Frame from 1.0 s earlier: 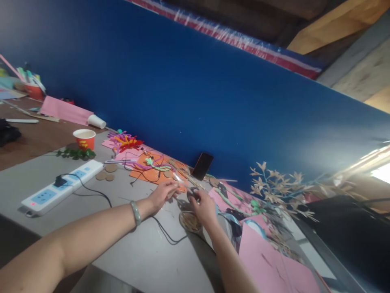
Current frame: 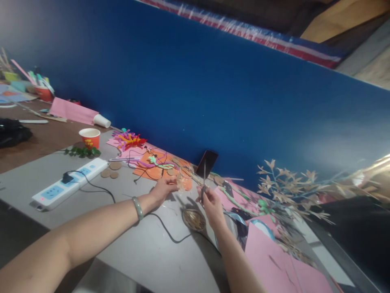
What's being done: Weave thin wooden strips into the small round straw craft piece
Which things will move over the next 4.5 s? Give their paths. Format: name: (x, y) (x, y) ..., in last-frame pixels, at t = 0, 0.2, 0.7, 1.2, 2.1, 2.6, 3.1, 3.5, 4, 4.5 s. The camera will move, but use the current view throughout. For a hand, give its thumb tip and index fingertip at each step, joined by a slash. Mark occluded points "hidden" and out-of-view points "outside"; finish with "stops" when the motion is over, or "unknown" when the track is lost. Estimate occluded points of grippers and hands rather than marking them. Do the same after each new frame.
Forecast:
black-handled scissors: (204, 186) (204, 184) (204, 188) (198, 191) (196, 196) (191, 200) stops
right hand: (200, 188)/(200, 195) (199, 190)/(200, 196) (197, 191)/(201, 200) (192, 197)/(198, 201) (192, 202)/(202, 207) (188, 208)/(199, 211) stops

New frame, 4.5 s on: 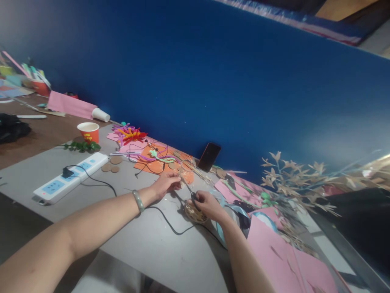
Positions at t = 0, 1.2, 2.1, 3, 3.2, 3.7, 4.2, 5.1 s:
black-handled scissors: (191, 192) (192, 192) (192, 193) (192, 193) (192, 192) (191, 193) (192, 193) (200, 183)
thin pale wooden strip: (181, 177) (181, 177) (181, 177) (182, 178) (182, 178) (182, 179) (183, 182) (191, 191)
left hand: (183, 178)/(181, 180) (184, 180)/(180, 182) (183, 179)/(180, 177) (182, 178)/(178, 178) (183, 178)/(179, 179) (183, 179)/(182, 181) (184, 181)/(180, 183) (189, 196)/(191, 198)
right hand: (188, 200)/(201, 203) (190, 199)/(201, 204) (188, 199)/(200, 204) (189, 200)/(201, 203) (188, 200)/(201, 203) (188, 200)/(200, 203) (191, 199)/(203, 202) (192, 189)/(194, 197)

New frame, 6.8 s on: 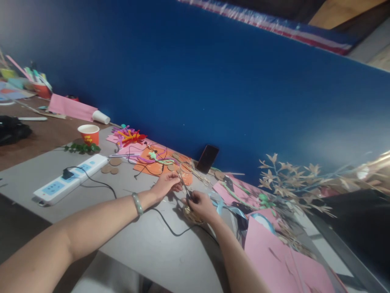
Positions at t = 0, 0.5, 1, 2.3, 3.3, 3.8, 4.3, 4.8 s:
thin pale wooden strip: (181, 178) (181, 179) (181, 179) (187, 189) (180, 178) stops
left hand: (182, 179)/(181, 181) (182, 178)/(179, 180) (182, 179)/(179, 181) (186, 190)/(184, 189) (182, 182)/(180, 181) stops
right hand: (184, 199)/(195, 203) (185, 199)/(196, 204) (186, 199)/(195, 205) (188, 192)/(190, 197) (188, 199)/(199, 202) (188, 200)/(199, 203) (190, 200)/(199, 204) (193, 196)/(202, 202)

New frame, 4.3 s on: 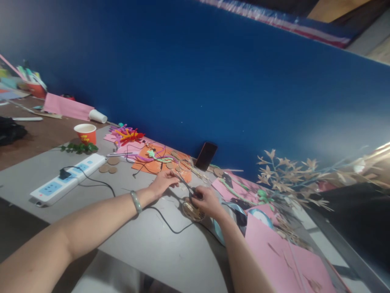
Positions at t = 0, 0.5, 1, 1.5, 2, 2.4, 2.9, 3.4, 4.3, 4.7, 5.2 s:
right hand: (188, 197)/(198, 200) (192, 193)/(201, 199) (190, 193)/(201, 198) (187, 197)/(197, 199) (187, 197)/(198, 201) (187, 196)/(198, 200) (187, 197)/(198, 200) (188, 197)/(199, 201) (192, 190)/(202, 197) stops

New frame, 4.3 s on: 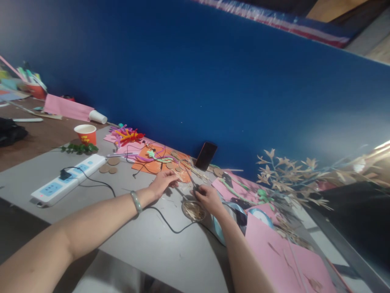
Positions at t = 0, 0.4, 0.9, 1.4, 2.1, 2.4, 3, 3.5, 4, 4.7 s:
black-handled scissors: (195, 186) (196, 185) (196, 185) (204, 177) (205, 176) (207, 176) (209, 176) (204, 176) (198, 181) (190, 187)
thin pale wooden strip: (179, 176) (179, 176) (179, 176) (181, 178) (182, 183) (178, 188) (178, 169) (175, 171) (183, 181) (182, 175)
left hand: (181, 176)/(178, 179) (181, 176)/(178, 180) (181, 180)/(179, 181) (183, 181)/(182, 185) (181, 184)/(182, 184) (175, 190)/(176, 190) (174, 181)/(174, 183) (170, 176)/(170, 179) (183, 182)/(181, 179) (181, 175)/(179, 176)
right hand: (192, 190)/(203, 197) (192, 189)/(203, 196) (192, 190)/(202, 196) (199, 182)/(206, 192) (201, 181)/(208, 191) (202, 181)/(208, 191) (204, 180)/(208, 190) (200, 182)/(205, 191) (193, 185)/(200, 193) (188, 193)/(197, 198)

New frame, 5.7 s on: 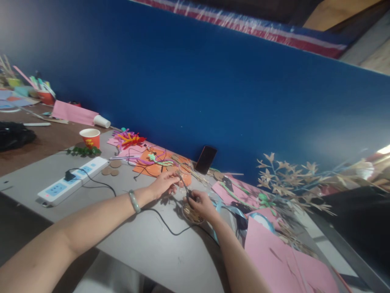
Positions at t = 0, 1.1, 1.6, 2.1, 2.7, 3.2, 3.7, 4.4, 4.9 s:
black-handled scissors: (188, 191) (193, 188) (190, 187) (194, 186) (189, 191) (188, 191) (188, 191) (199, 185) (205, 180)
thin pale wooden strip: (181, 177) (182, 181) (185, 194) (185, 188) (180, 175) (179, 175) (179, 175) (177, 180) (173, 177)
left hand: (181, 179)/(180, 180) (181, 183)/(181, 184) (183, 195)/(184, 195) (185, 187)/(183, 188) (180, 179)/(178, 178) (180, 179)/(177, 178) (180, 179)/(176, 178) (176, 176)/(177, 182) (173, 186)/(172, 187)
right hand: (186, 197)/(196, 203) (189, 192)/(195, 199) (189, 194)/(190, 198) (189, 190)/(193, 197) (186, 199)/(196, 203) (185, 199)/(195, 203) (186, 199)/(196, 203) (193, 188)/(201, 197) (201, 183)/(206, 194)

